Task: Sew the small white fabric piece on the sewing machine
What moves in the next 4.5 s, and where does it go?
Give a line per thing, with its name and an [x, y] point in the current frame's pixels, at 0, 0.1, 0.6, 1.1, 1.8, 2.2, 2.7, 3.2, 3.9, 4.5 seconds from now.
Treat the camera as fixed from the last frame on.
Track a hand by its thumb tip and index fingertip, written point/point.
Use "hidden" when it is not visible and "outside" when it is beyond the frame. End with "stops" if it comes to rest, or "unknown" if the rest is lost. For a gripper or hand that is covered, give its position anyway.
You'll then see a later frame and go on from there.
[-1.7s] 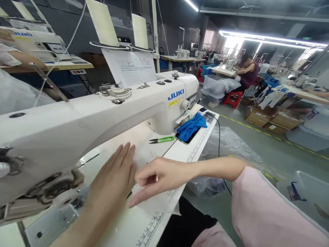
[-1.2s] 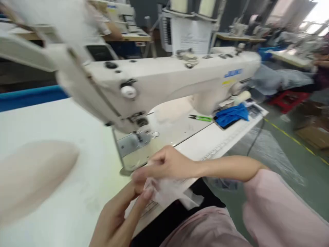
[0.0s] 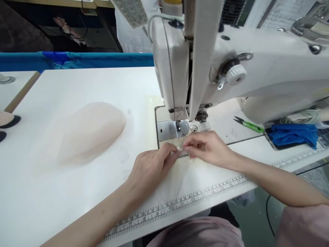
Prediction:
small sheer white fabric piece: [184, 165] [182, 165] [182, 167] [183, 169] [182, 164] [184, 160] [184, 156] [184, 152] [184, 148] [183, 147]
left hand: [177, 152]/[174, 154] [177, 153]/[173, 156] [177, 156]/[175, 158] [180, 158]/[178, 154] [178, 153]/[176, 148] [181, 161]/[185, 153] [180, 156]/[185, 146] [178, 152]/[187, 141] [178, 148]/[184, 139] [178, 146]/[184, 137]
right hand: [185, 149]/[184, 151] [185, 150]/[183, 152] [188, 153]/[181, 154] [188, 155]/[184, 156] [184, 145]/[182, 148] [182, 141]/[180, 140] [196, 135]/[188, 133] [193, 140]/[188, 139] [193, 136]/[188, 134] [193, 135]/[192, 137]

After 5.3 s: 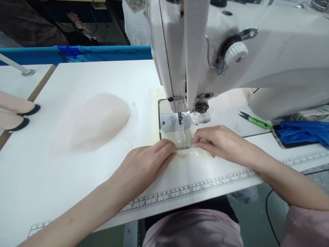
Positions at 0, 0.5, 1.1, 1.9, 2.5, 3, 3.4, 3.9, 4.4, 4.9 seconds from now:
small sheer white fabric piece: [182, 139] [182, 126] [183, 138] [182, 130] [181, 126] [181, 129] [181, 126] [182, 127] [182, 126] [180, 126]
left hand: [171, 153]/[172, 154] [180, 133]/[173, 141] [179, 148]/[184, 142] [177, 138]/[183, 132] [174, 132]/[176, 135] [181, 132]/[178, 141] [175, 144]/[186, 137] [175, 137]/[184, 129] [176, 133]/[182, 128] [175, 132]/[181, 126]
right hand: [198, 143]/[199, 149] [193, 126]/[188, 127] [191, 141]/[189, 145] [189, 131]/[186, 133] [189, 129]/[186, 130] [189, 127]/[186, 129] [192, 136]/[186, 141] [191, 129]/[186, 133] [192, 128]/[186, 131] [191, 127]/[185, 129]

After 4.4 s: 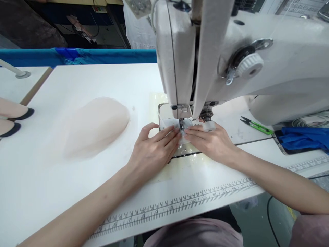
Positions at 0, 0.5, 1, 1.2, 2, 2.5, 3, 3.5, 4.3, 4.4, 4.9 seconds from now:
small sheer white fabric piece: [184, 132] [182, 132] [182, 131] [181, 131] [181, 130] [179, 132] [183, 135] [184, 137] stops
left hand: [178, 140]/[184, 134] [177, 139]/[183, 133] [177, 136]/[183, 131] [176, 136]/[183, 130] [177, 135]/[183, 131] [180, 142]/[174, 135] [177, 140]/[185, 136] [184, 149]/[187, 135] [187, 150]/[187, 134] [187, 150]/[187, 134] [181, 157]/[183, 145]
right hand: [194, 135]/[187, 137] [194, 134]/[186, 135] [193, 133]/[186, 133] [192, 133]/[186, 132] [193, 132]/[187, 132] [199, 133]/[189, 135] [194, 138]/[188, 141] [190, 136]/[189, 133] [191, 135]/[190, 132] [191, 135]/[190, 132] [187, 158]/[188, 144]

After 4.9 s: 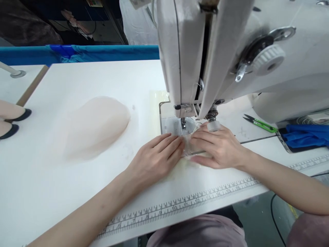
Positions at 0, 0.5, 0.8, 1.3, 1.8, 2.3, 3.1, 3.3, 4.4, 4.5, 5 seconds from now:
small sheer white fabric piece: [186, 139] [185, 138] [185, 137] [185, 135] [184, 133] [184, 132] [184, 130] [184, 129] [183, 125] [184, 125] [184, 157]
left hand: [183, 156]/[186, 144] [179, 153]/[185, 141] [179, 154]/[185, 141] [179, 150]/[185, 139] [179, 150]/[186, 138] [180, 148]/[186, 139] [183, 150]/[184, 139] [183, 148]/[184, 135] [179, 138]/[177, 122] [178, 138]/[175, 123] [180, 151]/[171, 143]
right hand: [190, 158]/[191, 143] [194, 147]/[190, 148] [194, 147]/[190, 148] [194, 144]/[188, 145] [195, 140]/[187, 140] [195, 140]/[187, 141] [198, 141]/[188, 139] [198, 137]/[187, 135] [201, 130]/[193, 130] [203, 130]/[194, 131] [200, 151]/[196, 161]

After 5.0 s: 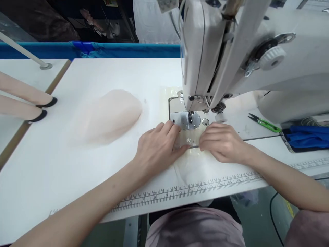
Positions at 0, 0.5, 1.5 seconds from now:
small sheer white fabric piece: [190, 148] [195, 139] [195, 148]
left hand: [186, 142]/[178, 135] [188, 137]/[186, 141] [191, 143]/[194, 145]
right hand: [206, 143]/[201, 152] [203, 138]/[191, 129] [199, 140]/[196, 142]

